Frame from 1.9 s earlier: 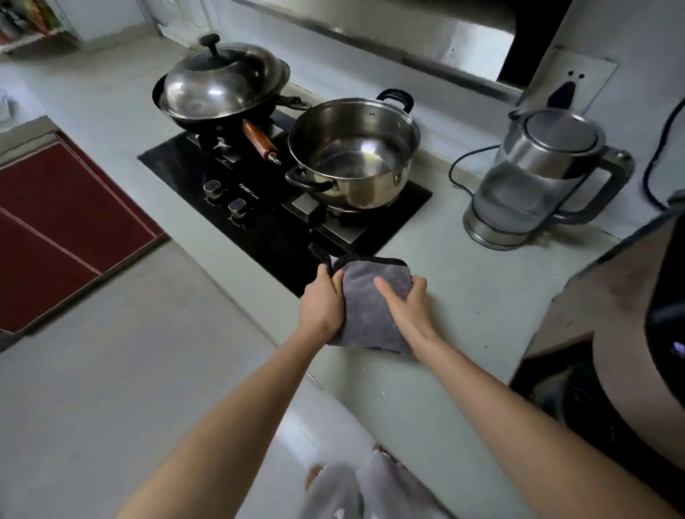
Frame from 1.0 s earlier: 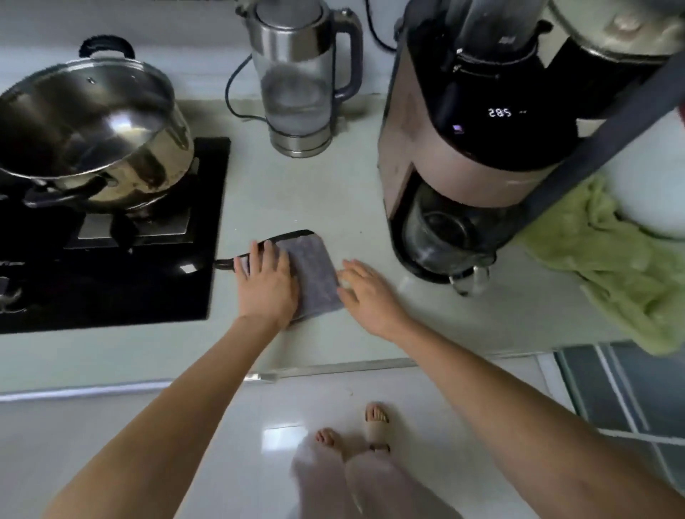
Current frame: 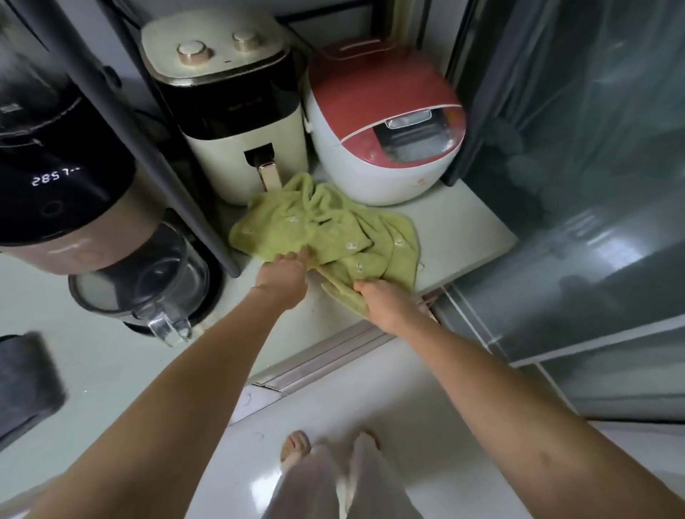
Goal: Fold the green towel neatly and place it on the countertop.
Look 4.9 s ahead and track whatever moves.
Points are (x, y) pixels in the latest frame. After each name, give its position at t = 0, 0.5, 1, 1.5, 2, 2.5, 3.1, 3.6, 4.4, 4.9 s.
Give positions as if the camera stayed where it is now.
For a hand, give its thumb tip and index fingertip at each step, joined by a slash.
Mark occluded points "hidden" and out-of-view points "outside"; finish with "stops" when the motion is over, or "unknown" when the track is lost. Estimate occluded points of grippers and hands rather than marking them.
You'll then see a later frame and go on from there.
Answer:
green towel: (330, 238) (332, 243) (344, 253) (344, 264) (410, 286) (404, 238) (370, 265) (366, 269) (387, 274) (399, 261)
left hand: (306, 278)/(303, 243) (305, 274)/(312, 256) (323, 240)/(319, 255) (310, 283)/(316, 264) (336, 322)/(322, 324) (292, 150)/(289, 157) (323, 311)/(312, 301) (391, 285)/(378, 256) (439, 266)/(430, 235) (457, 295)/(469, 234)
right hand: (374, 301)/(359, 293) (368, 290)/(381, 286) (338, 292)/(362, 283) (369, 279)/(381, 255) (452, 281)/(472, 293) (468, 164)/(467, 153) (456, 292)/(426, 274) (450, 244)/(454, 225) (517, 210)/(507, 209) (574, 232)/(566, 236)

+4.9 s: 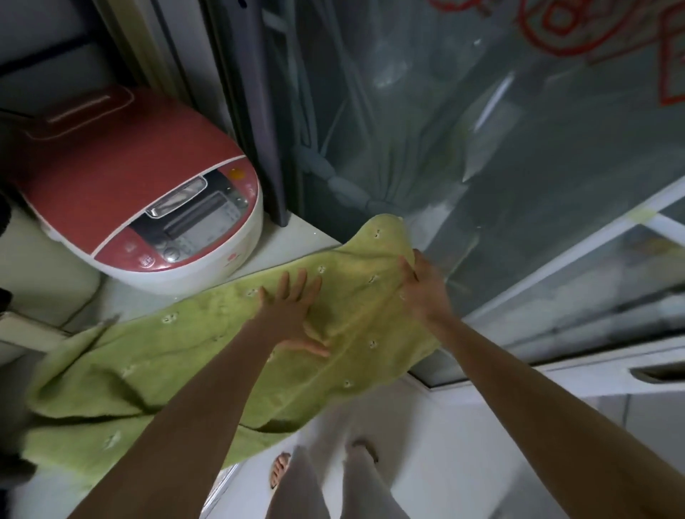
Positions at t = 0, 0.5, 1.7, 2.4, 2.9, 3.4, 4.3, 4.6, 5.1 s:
green towel: (252, 348) (215, 371) (185, 430) (193, 446) (192, 453) (200, 444) (289, 417) (388, 377) (482, 363)
left hand: (328, 354)/(319, 277) (141, 383)/(116, 368) (58, 414)/(10, 433) (129, 373)/(144, 378) (129, 362)/(143, 360) (134, 366)/(153, 360) (306, 373)/(286, 366) (383, 347)/(371, 340) (433, 337)/(428, 345)
right hand: (403, 255)/(401, 255) (292, 310)/(290, 289) (179, 340)/(197, 352) (178, 371)/(160, 352) (159, 367)/(130, 348) (169, 372)/(149, 356) (302, 321)/(305, 317) (407, 297)/(411, 296) (489, 289)/(494, 285)

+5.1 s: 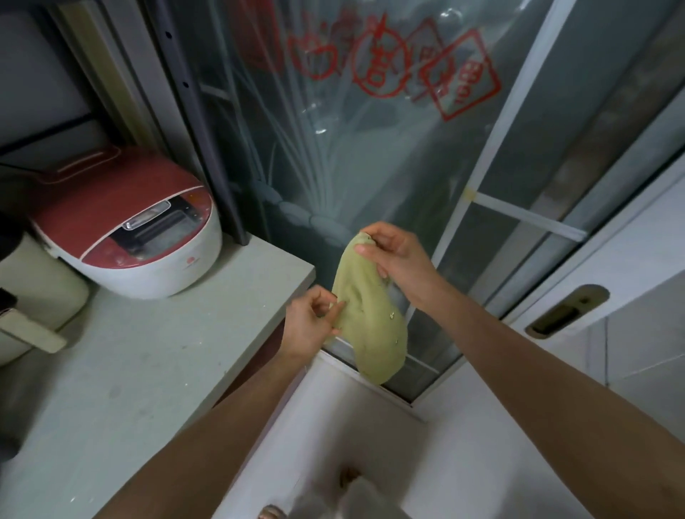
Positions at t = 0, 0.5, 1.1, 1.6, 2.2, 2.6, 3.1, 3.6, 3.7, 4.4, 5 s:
green towel: (369, 310) (323, 311) (269, 345) (235, 410) (254, 466) (265, 518) (147, 425) (113, 437) (142, 442) (168, 430) (120, 407)
left hand: (342, 303)/(337, 308) (309, 295)/(311, 297) (228, 326)/(218, 321) (208, 455)/(183, 471) outside outside outside outside outside outside outside
right hand: (356, 248)/(357, 244) (321, 241)/(321, 241) (298, 267)/(281, 264) (239, 338)/(246, 335) (298, 353)/(295, 368) (319, 413)/(318, 420) (198, 302)/(188, 303) (202, 344)/(190, 353) (223, 365)/(219, 371) (255, 406)/(264, 387) (170, 319)/(153, 325)

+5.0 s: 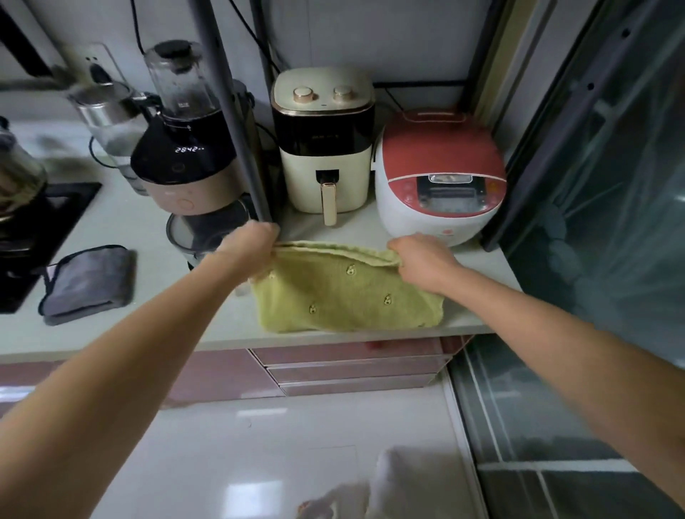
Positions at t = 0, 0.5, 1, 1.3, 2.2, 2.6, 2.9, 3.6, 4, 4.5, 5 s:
green towel: (345, 289) (325, 219) (314, 226) (313, 228) (335, 312) (340, 310) (330, 316) (334, 306) (349, 314) (350, 310) (329, 284)
left hand: (263, 248)/(268, 246) (221, 172)/(235, 160) (213, 146)/(228, 128) (205, 192)/(222, 178) (291, 283)/(268, 292) (292, 289)/(287, 281) (350, 279)/(354, 270) (389, 266)/(396, 261) (398, 265)/(400, 261) (399, 264)/(397, 256) (340, 257)/(320, 250)
right hand: (410, 262)/(396, 257) (437, 172)/(407, 152) (416, 160)/(389, 137) (419, 205)/(380, 179) (392, 289)/(389, 286) (392, 277)/(394, 280) (396, 284)/(396, 282) (401, 297)/(404, 315) (423, 298)/(429, 307) (410, 293)/(419, 293) (364, 231)/(361, 229)

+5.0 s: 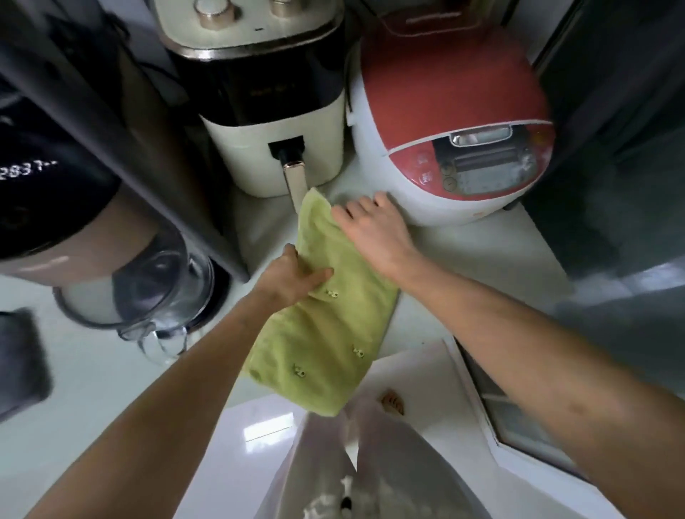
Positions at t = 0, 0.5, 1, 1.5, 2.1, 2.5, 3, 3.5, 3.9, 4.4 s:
green towel: (326, 308) (330, 297) (346, 324) (349, 352) (357, 376) (363, 376) (361, 374) (358, 343) (350, 326) (351, 317)
left hand: (333, 268)/(301, 257) (286, 332)/(267, 325) (305, 376)/(299, 383) (319, 420)/(287, 415) (323, 460)/(340, 424) (348, 411)/(350, 406) (325, 460)/(363, 443) (323, 349)/(315, 319) (315, 302)/(300, 316) (303, 279)/(293, 287)
right hand: (360, 228)/(353, 222) (333, 294)/(327, 261) (357, 451)/(347, 389) (410, 425)/(376, 401) (411, 431)/(400, 416) (403, 389)/(399, 367) (424, 429)/(384, 409) (398, 328)/(392, 309) (361, 295)/(379, 274) (371, 263)/(380, 260)

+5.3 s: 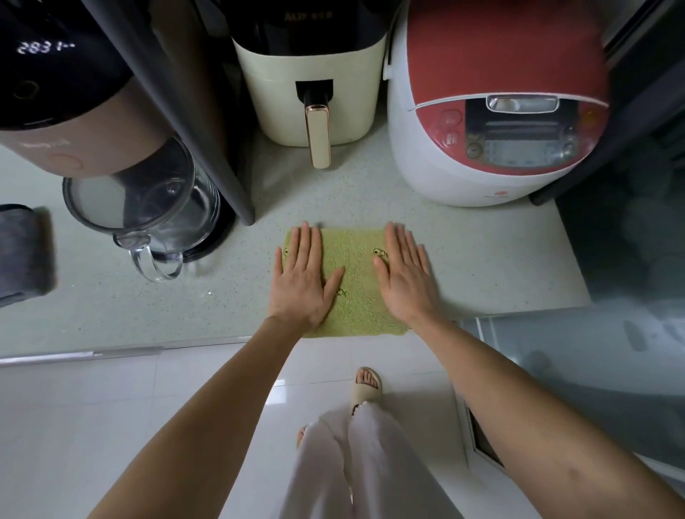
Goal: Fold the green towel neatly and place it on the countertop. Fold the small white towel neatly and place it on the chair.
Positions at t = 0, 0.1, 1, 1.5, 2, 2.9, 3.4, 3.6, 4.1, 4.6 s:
green towel: (349, 281) (351, 282) (332, 278) hidden hidden hidden hidden hidden hidden hidden
left hand: (341, 266)/(313, 227) (339, 263)/(299, 226) (254, 294)/(251, 294) outside outside outside outside outside unknown
right hand: (377, 256)/(391, 223) (385, 259)/(401, 230) (343, 227)/(343, 210) outside outside outside outside outside unknown

